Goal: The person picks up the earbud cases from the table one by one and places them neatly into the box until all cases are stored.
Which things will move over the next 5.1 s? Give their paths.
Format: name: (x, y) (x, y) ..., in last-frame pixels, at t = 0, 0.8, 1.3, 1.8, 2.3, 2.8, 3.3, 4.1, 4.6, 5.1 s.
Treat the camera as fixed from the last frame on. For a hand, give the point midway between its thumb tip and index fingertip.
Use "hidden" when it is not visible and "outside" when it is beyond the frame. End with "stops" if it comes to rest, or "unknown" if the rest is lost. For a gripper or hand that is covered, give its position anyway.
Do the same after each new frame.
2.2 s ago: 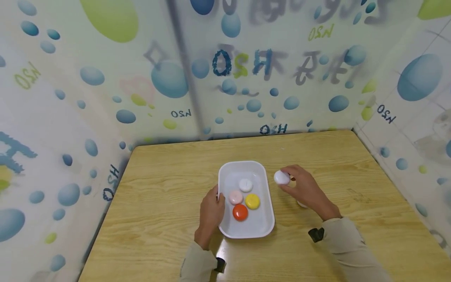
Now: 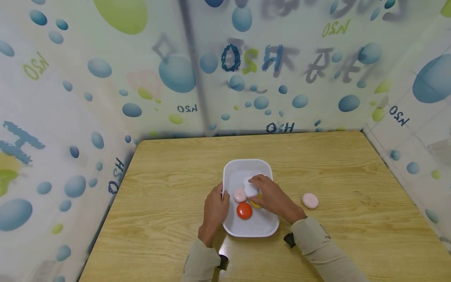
pink round earbud case: (310, 201) (310, 201) (310, 201) (310, 201) (312, 200) (311, 200) (312, 200) (304, 191) (291, 181) (276, 176)
right hand: (246, 191) (265, 180) (291, 181) (305, 188) (307, 198) (305, 200) (304, 200) (297, 191) (284, 182) (269, 177)

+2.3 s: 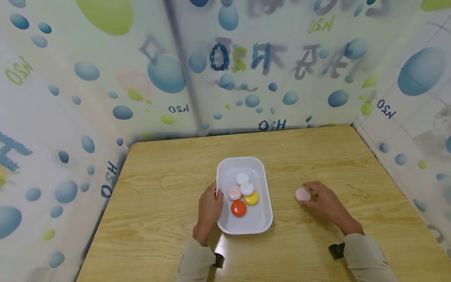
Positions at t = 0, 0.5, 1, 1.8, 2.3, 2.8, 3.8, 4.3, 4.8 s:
pink round earbud case: (303, 195) (303, 196) (303, 195) (295, 187) (281, 177) (266, 173) (250, 176) stops
right hand: (299, 194) (297, 196) (297, 196) (290, 187) (276, 178) (261, 175) (245, 178) stops

